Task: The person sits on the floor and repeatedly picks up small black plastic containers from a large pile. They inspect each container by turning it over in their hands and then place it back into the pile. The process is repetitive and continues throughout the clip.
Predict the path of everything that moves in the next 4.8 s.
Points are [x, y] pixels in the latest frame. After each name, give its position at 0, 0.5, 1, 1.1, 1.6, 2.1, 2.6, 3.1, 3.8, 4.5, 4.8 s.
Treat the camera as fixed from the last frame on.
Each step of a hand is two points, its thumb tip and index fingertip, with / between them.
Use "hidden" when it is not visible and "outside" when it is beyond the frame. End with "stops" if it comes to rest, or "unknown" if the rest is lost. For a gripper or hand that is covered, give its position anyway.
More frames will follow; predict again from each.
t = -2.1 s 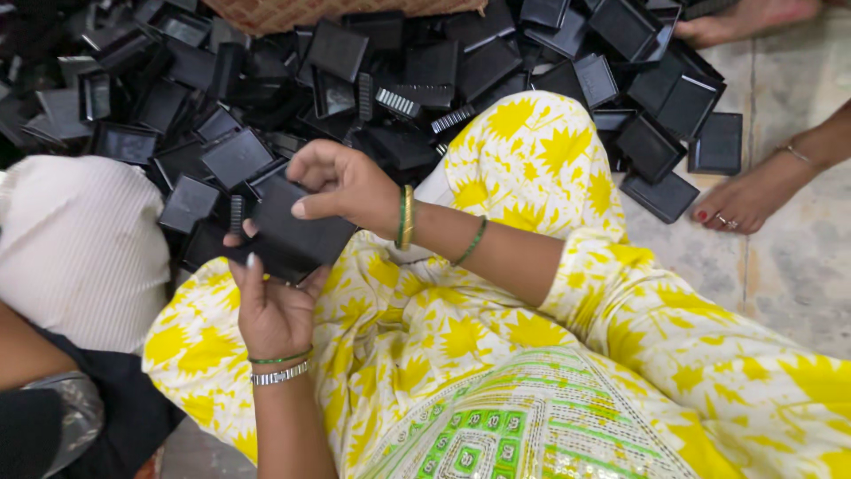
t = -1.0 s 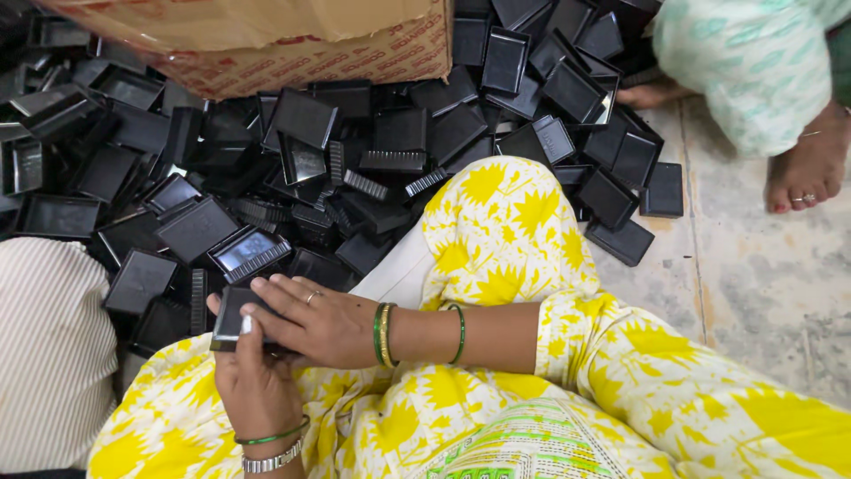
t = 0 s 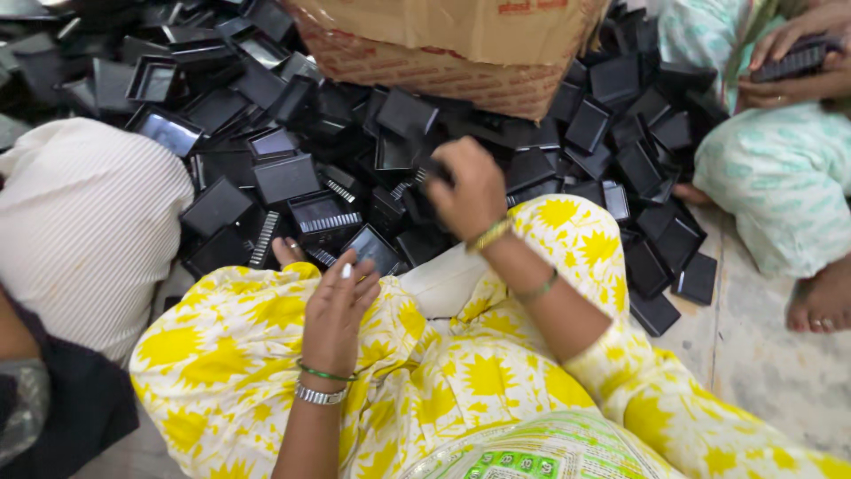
cardboard box with red print: [445, 51] [445, 51] [445, 51] [445, 51] [445, 51] [445, 51] [445, 51] [445, 51] [445, 51] [469, 7] outside
black plastic container: [433, 173] [381, 280] [403, 291] [385, 287] [373, 303] hidden hidden hidden hidden hidden hidden
left hand: [343, 271]/[353, 249] [334, 268]/[347, 237] [354, 282]/[366, 245] [352, 286]/[354, 251] [346, 299]/[342, 267] [277, 314]/[293, 284] outside/[156, 441] outside [408, 280]/[400, 268] [364, 210]/[351, 191] [342, 183]/[293, 150]
right hand: [428, 188]/[434, 171] [386, 316]/[373, 271] [408, 268]/[399, 242] [407, 289]/[391, 261] [391, 347]/[380, 281] outside [360, 287]/[369, 273] [376, 289]/[402, 272] [432, 281]/[430, 267] outside outside

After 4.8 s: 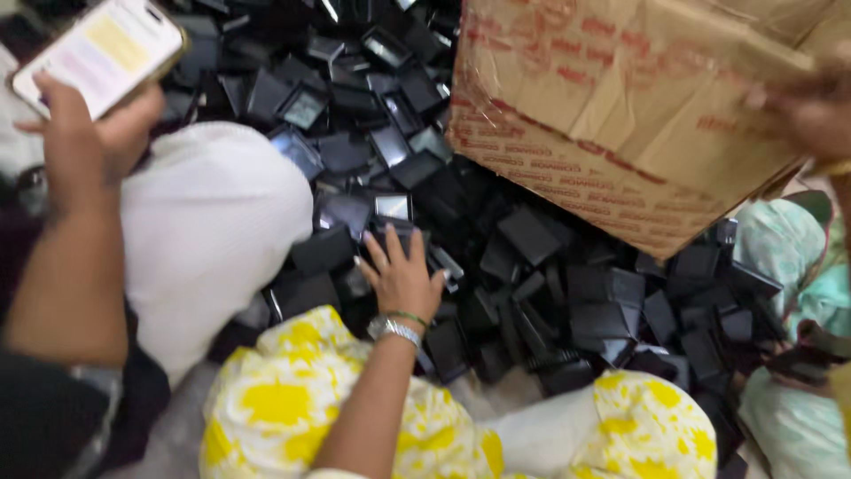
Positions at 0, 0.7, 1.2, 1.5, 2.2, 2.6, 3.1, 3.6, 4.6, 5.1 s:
cardboard box with red print: [638, 113] [488, 45] [400, 78] [485, 87] stops
left hand: [444, 275]/[413, 228] [450, 295]/[424, 253] [444, 307]/[422, 274] [273, 169]/[263, 147] [167, 155]/[158, 137] [134, 176]/[143, 169] [228, 179]/[202, 143] [455, 289]/[403, 254] [438, 274]/[382, 242] [410, 256]/[366, 231]
right hand: [746, 88]/[751, 89] [446, 210]/[451, 200] [425, 263]/[429, 247] [430, 257]/[433, 238] [365, 127]/[340, 98] [312, 110]/[332, 62] [417, 190]/[388, 148] [563, 285]/[544, 257] [451, 229]/[439, 211] [554, 296]/[554, 269]

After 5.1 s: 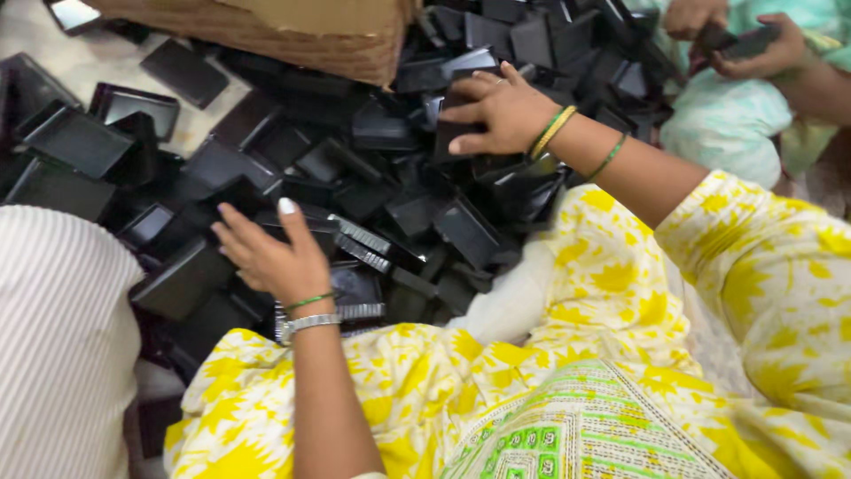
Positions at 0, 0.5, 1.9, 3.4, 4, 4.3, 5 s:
black plastic container half: hidden [309, 242] [425, 312] hidden hidden hidden hidden
black plastic container half: [459, 122] [560, 126] [442, 275] hidden hidden hidden hidden
black plastic container: hidden hidden hidden hidden [429, 294] [376, 318] [405, 319]
left hand: [290, 205]/[221, 206] [314, 229]/[286, 209] [423, 306]/[382, 258] [371, 312]/[358, 281] [417, 309]/[385, 268] [324, 312]/[346, 271] [391, 309]/[372, 262]
right hand: [462, 154]/[449, 125] [557, 151]/[583, 111] [467, 288]/[443, 257] [545, 51]/[543, 61] [454, 312]/[452, 288] [439, 247]/[440, 229] [440, 312]/[429, 278]

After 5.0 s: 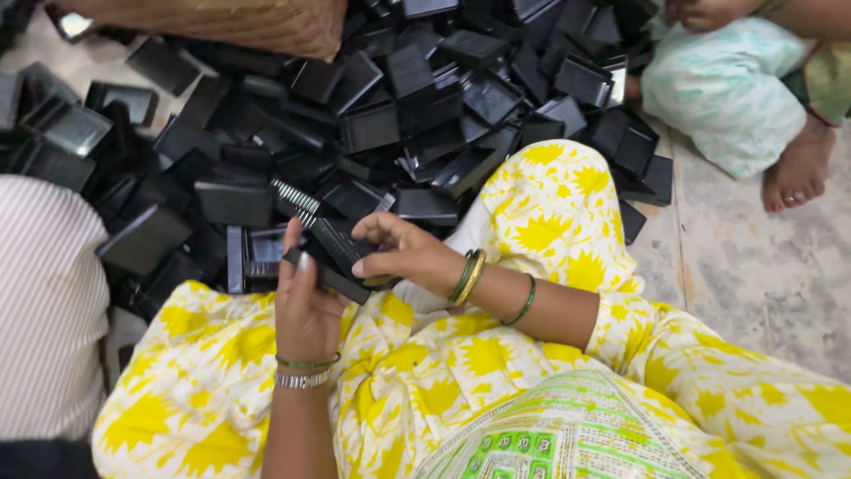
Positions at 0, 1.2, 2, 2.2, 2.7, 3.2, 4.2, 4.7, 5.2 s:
black plastic container: [326, 273] [349, 253] hidden hidden hidden hidden hidden hidden hidden
black plastic container: hidden hidden hidden hidden [282, 80] [283, 233] [331, 200] [329, 208] hidden
left hand: [302, 260]/[297, 219] [343, 266]/[319, 215] [284, 223]/[301, 208] [298, 216]/[308, 205] [300, 227]/[298, 212] [241, 235]/[276, 216] [330, 211]/[292, 175] [296, 210]/[296, 186] [291, 204]/[287, 194]
right hand: [365, 267]/[359, 236] [379, 274]/[341, 223] unknown

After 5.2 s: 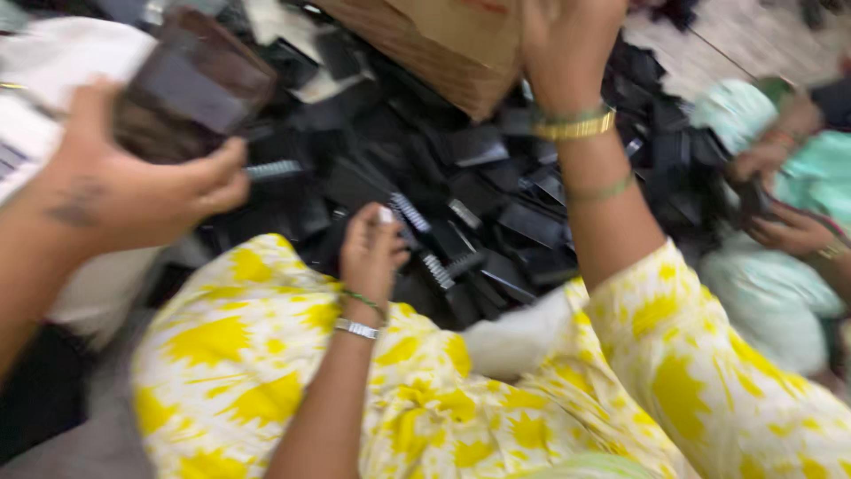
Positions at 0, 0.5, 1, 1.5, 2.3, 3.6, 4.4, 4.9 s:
black plastic container: hidden [440, 132] [387, 233] [389, 249] [405, 246] hidden hidden hidden
black plastic container half: hidden hidden hidden [519, 129] [508, 142] hidden hidden hidden
black plastic container: hidden hidden hidden hidden hidden hidden [398, 190] [465, 149]
left hand: [387, 219]/[383, 208] [403, 221]/[401, 215] [384, 213]/[390, 204] [348, 220]/[375, 201] [389, 229]/[389, 203] [331, 215]/[334, 204] [381, 224]/[383, 215] [398, 218]/[401, 213]
right hand: [528, 12]/[532, 17] [447, 149]/[456, 143] [467, 158]/[475, 128] [469, 175]/[479, 137] [504, 166]/[518, 122] unknown

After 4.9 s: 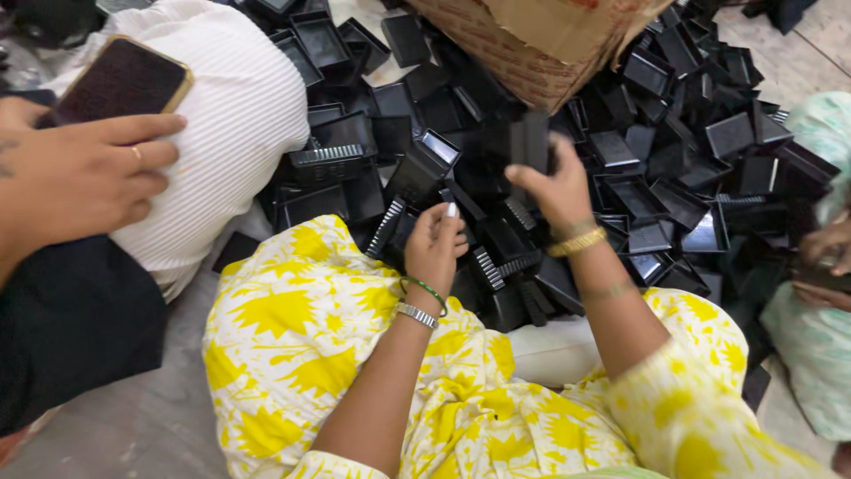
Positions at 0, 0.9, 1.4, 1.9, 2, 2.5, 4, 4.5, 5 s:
black plastic container: [531, 149] [488, 227] [482, 237] hidden hidden hidden hidden hidden hidden
black plastic container: hidden hidden hidden hidden hidden [446, 220] [488, 225] hidden hidden
left hand: [454, 213]/[456, 209] [480, 232]/[462, 187] [452, 221]/[454, 199] [446, 218]/[444, 202] [444, 220]/[443, 206] [436, 217]/[430, 195] [449, 219]/[449, 190] [404, 210]/[417, 199] [423, 220]/[434, 213]
right hand: [513, 181]/[531, 150] [507, 245]/[500, 211] [488, 266]/[491, 214] [615, 51]/[614, 64] [560, 96]/[554, 102] [465, 229]/[464, 212] [496, 254]/[508, 205] unknown

